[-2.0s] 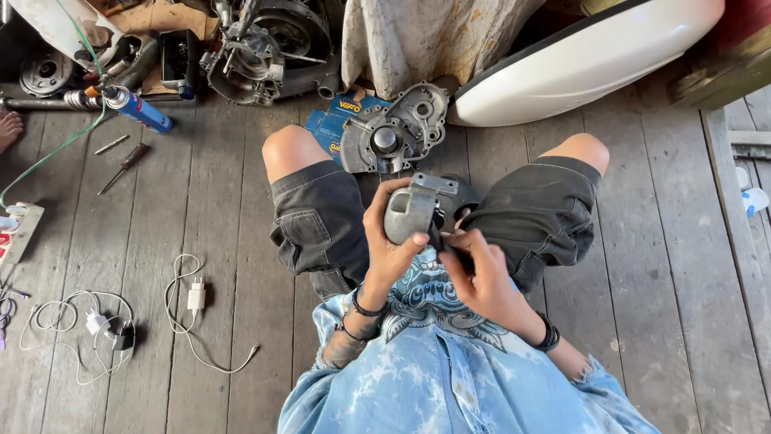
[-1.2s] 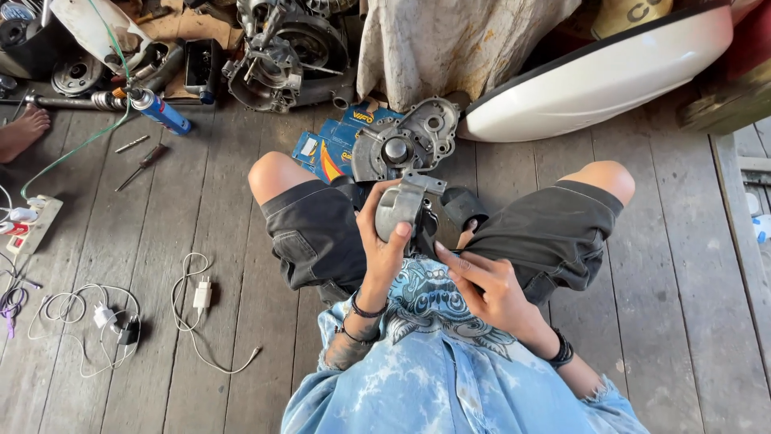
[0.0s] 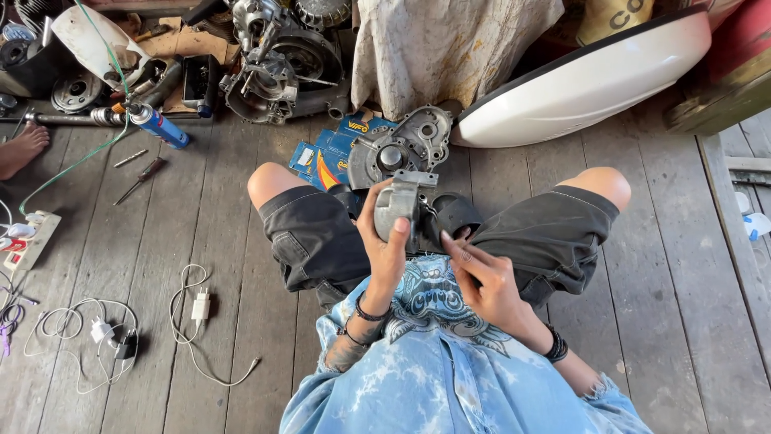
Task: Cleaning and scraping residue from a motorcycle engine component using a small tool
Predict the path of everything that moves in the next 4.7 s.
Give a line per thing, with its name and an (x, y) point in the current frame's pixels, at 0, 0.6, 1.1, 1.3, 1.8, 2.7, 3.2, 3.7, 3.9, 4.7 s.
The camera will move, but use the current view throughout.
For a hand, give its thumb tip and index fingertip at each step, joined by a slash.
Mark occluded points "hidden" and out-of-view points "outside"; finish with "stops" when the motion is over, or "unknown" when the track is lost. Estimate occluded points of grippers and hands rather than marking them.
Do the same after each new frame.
gray metal engine housing: (404, 210) (400, 215) (404, 203) (416, 206) (403, 199) (401, 198) (407, 198) (406, 206) (415, 202) (431, 211)
left hand: (405, 222)/(401, 188) (375, 211)/(400, 184) (378, 204)/(408, 186) (391, 208)/(416, 193) (379, 201)/(410, 189) (376, 198)/(397, 180) (380, 201)/(404, 184) (375, 208)/(402, 194) (378, 204)/(408, 194) (401, 201)/(425, 207)
right hand: (456, 260)/(439, 240) (455, 268)/(437, 249) (458, 279)/(441, 260) (458, 263)/(444, 242) (459, 256)/(442, 233) (465, 262)/(446, 240) (466, 254)/(449, 228) (457, 269)/(434, 252) (457, 268)/(433, 249) (466, 261)/(435, 245)

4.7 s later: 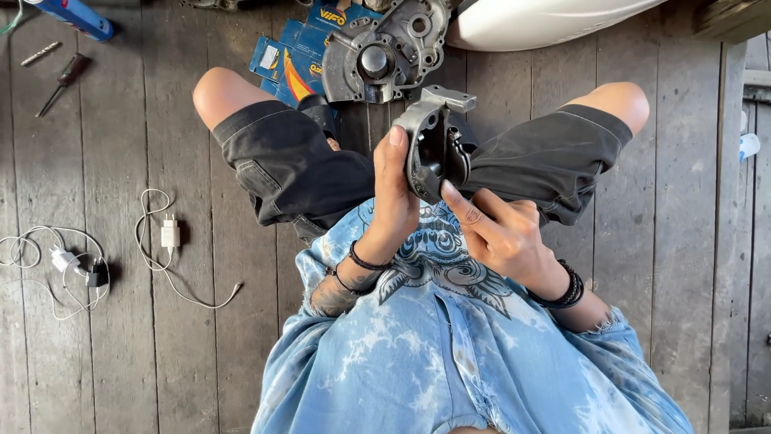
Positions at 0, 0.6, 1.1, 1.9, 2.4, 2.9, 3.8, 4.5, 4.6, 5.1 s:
black-handled wire brush: (470, 219) (470, 224) (479, 206) (480, 209) (491, 197) (497, 199) (483, 210) (495, 203) stops
left hand: (395, 129)/(425, 137) (400, 122)/(433, 129) (414, 131)/(436, 130) (407, 142)/(435, 130) (408, 148)/(435, 131) (414, 149)/(441, 134) (411, 155)/(437, 140) (416, 163)/(439, 148) stops
right hand: (472, 209)/(436, 189) (470, 213)/(437, 196) (475, 193)/(449, 169) (469, 194)/(452, 169) (480, 180)/(463, 155) (484, 187)/(469, 160) (477, 200)/(452, 180) (482, 191)/(465, 167) (485, 192)/(468, 171) (485, 186)/(469, 160)

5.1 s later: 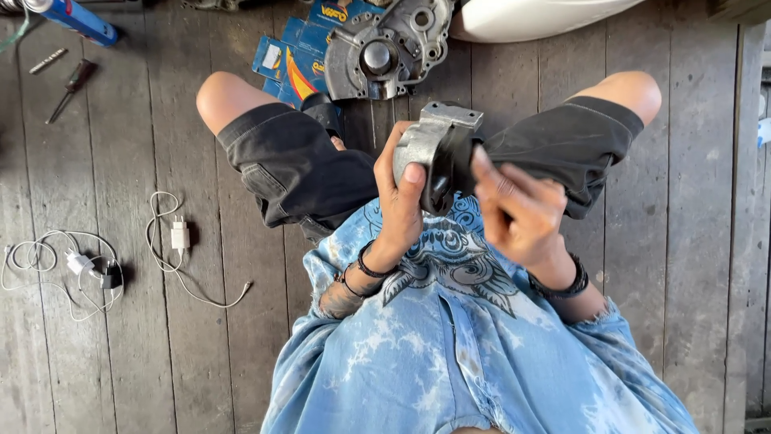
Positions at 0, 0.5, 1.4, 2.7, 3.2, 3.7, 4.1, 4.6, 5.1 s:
gray metal engine housing: (434, 156) (435, 159) (432, 152) (418, 138) (436, 148) (419, 142) (420, 141) (416, 129) (399, 129)
black-handled wire brush: (496, 199) (499, 197) (486, 208) (467, 234) (479, 212) (478, 227) (478, 223) (472, 223) (470, 216)
left hand: (412, 163)/(434, 145) (416, 166)/(436, 146) (414, 161)/(436, 142) (380, 139)/(419, 121) (416, 150)/(434, 130) (399, 144)/(421, 127) (399, 140)/(419, 125) (375, 118)/(405, 104) (357, 135)/(374, 97)
right hand: (485, 184)/(468, 158) (488, 177)/(472, 153) (478, 193)/(460, 169) (463, 227)/(435, 207) (475, 200)/(451, 173) (471, 216)/(447, 195) (472, 212)/(449, 189) (469, 216)/(441, 194) (463, 200)/(452, 180)

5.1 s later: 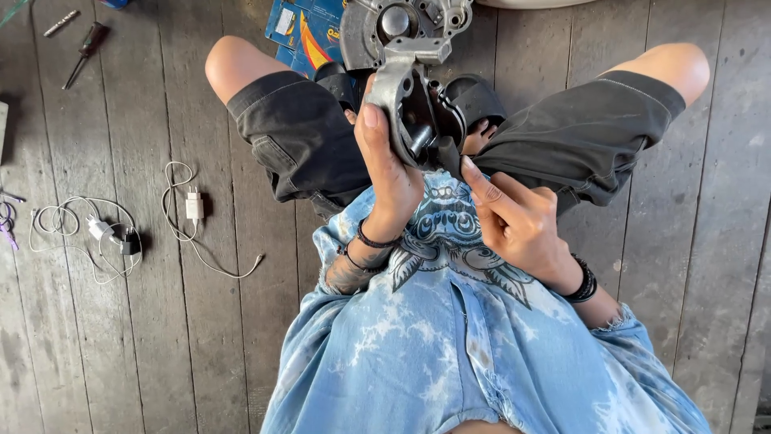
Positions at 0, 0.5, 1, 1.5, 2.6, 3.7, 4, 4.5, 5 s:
gray metal engine housing: (414, 107) (412, 109) (395, 104) (414, 108) (447, 116) (403, 108) (414, 116) (405, 118) (398, 111)
left hand: (370, 112)/(389, 71) (372, 116)/(405, 90) (352, 113)/(389, 80) (375, 114)/(407, 83) (409, 94)/(448, 82) (346, 112)/(373, 70) (369, 138)/(390, 87) (352, 131)/(385, 82) (344, 122)/(368, 78)
right hand: (481, 185)/(470, 163) (482, 171)/(467, 152) (474, 191)/(462, 166) (486, 180)/(472, 155) (486, 184)/(461, 168) (474, 198)/(451, 176) (481, 182)/(461, 155) (473, 203)/(450, 183) (476, 203)/(454, 181)

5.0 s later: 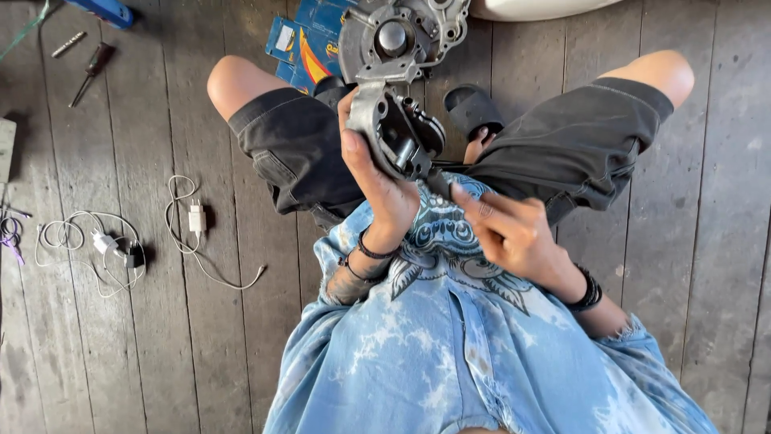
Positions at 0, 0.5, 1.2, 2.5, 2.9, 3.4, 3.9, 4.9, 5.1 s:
gray metal engine housing: (394, 124) (398, 124) (399, 124) (415, 127) (416, 125) (403, 126) (399, 119) (399, 118) (396, 103)
black-handled wire brush: (479, 221) (488, 211) (482, 201) (481, 195) (479, 200) (471, 216) (474, 208) (489, 207) (494, 204)
left hand: (341, 136)/(364, 92) (345, 143)/(372, 93) (348, 136)/(370, 95) (367, 129)/(400, 92) (365, 121)/(399, 91) (350, 126)/(384, 91) (339, 123)/(372, 81) (340, 135)/(370, 77) (335, 107)/(349, 55)
right hand: (473, 212)/(451, 191) (479, 200)/(459, 183) (478, 186)/(451, 162) (477, 181)/(457, 156) (474, 184)/(452, 162) (468, 207)/(439, 188) (470, 197)/(446, 178) (483, 199)/(459, 180) (487, 197)/(461, 176)

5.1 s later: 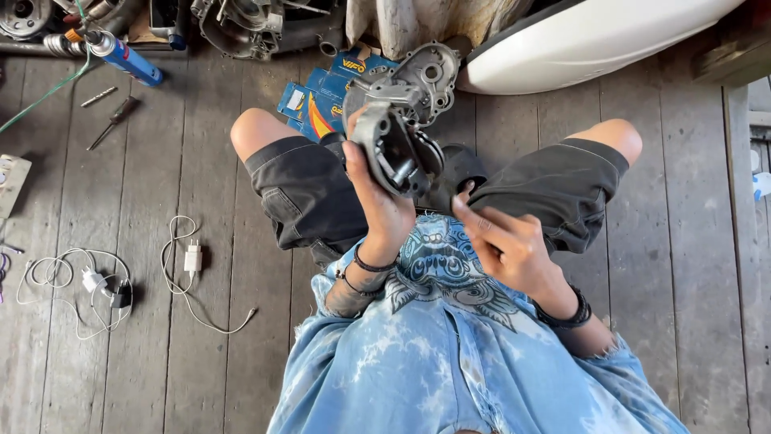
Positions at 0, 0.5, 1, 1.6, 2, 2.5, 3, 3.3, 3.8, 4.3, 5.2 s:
gray metal engine housing: (396, 143) (412, 145) (422, 150) (443, 171) (469, 180) (476, 167) (476, 121) (467, 127) (465, 126) (458, 117) (457, 104)
black-handled wire brush: (479, 230) (463, 236) (460, 249) (554, 204) (601, 125) (595, 72) outside outside outside (554, 3) outside
left hand: (347, 143)/(359, 105) (363, 133)/(403, 111) (370, 124)/(413, 110) (417, 154)/(446, 114) (452, 156)/(484, 139) (468, 136)/(490, 133) (456, 94)/(493, 60) (443, 95)/(485, 70) (441, 95)/(480, 68) (429, 85)/(468, 60) (427, 104)/(444, 59)
right hand: (473, 225)/(451, 206) (451, 233)/(451, 190) (445, 248)/(431, 212) (545, 215)/(529, 196) (518, 175)/(556, 140) (490, 128)/(529, 91) (516, 13)/(556, 46) (490, 17)/(523, 43) (481, 21)/(511, 42) (466, 28)/(515, 53) (517, 18)/(574, 28)

